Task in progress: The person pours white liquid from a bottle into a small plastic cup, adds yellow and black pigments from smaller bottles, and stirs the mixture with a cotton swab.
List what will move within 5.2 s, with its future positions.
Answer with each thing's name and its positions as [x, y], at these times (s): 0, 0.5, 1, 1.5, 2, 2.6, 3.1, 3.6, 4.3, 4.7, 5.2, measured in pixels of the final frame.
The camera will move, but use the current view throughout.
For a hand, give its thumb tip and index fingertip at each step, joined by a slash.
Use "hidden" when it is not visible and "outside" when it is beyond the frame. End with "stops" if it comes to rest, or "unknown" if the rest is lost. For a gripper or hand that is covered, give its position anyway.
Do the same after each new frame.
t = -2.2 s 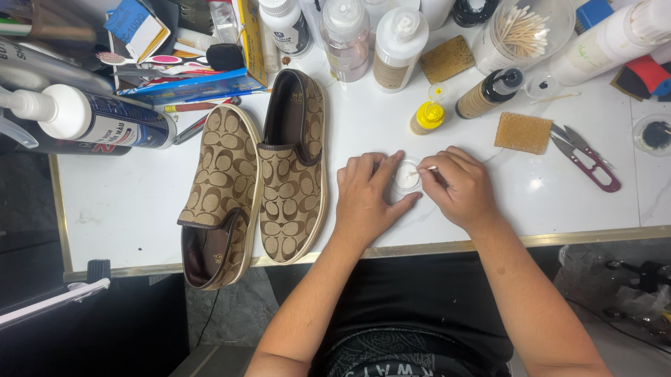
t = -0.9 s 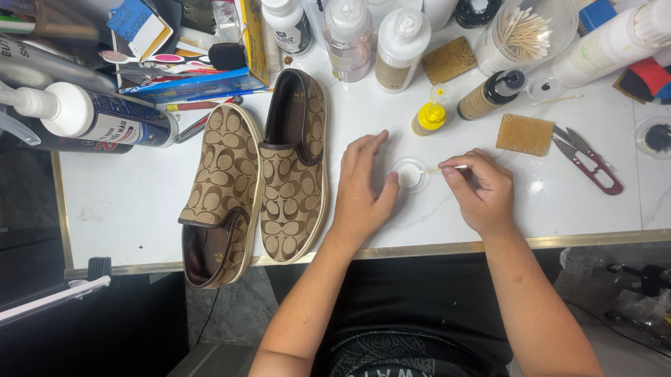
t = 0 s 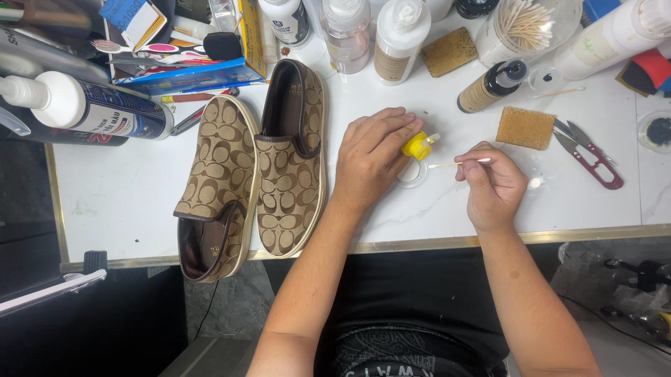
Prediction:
left hand: [412, 148]/[421, 120] [416, 145]/[422, 128] [412, 144]/[425, 131] [414, 144]/[427, 132] [414, 145]/[428, 132] [421, 149]/[431, 140] [423, 151]/[431, 141] [422, 150]/[430, 140] [423, 149]/[431, 141] [423, 148]/[432, 141] [416, 142]/[424, 130]
right hand: [468, 162]/[462, 163] [461, 161]/[455, 163] [460, 161]/[453, 163] [459, 161]/[452, 163] stops

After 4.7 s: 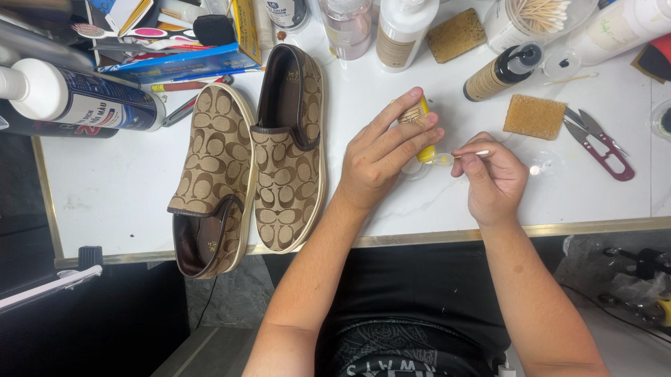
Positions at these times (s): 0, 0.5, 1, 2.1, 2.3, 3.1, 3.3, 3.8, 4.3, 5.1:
small yellow pigment bottle: [418, 128] [417, 126] [431, 94] stops
cotton swab: [457, 157] [457, 158] [433, 159] [427, 170] [426, 170] [430, 162] [431, 160] [427, 160] [427, 167] [431, 169]
left hand: [432, 140]/[441, 133] [424, 133]/[433, 120] [447, 116]/[432, 67] [415, 191]/[394, 126] [415, 190]/[393, 125] [414, 191]/[393, 131] [413, 191]/[394, 132] [414, 190]/[397, 134] stops
right hand: [465, 156]/[457, 156] [465, 158]/[457, 156] [437, 161]/[433, 155] [432, 169]/[427, 164] stops

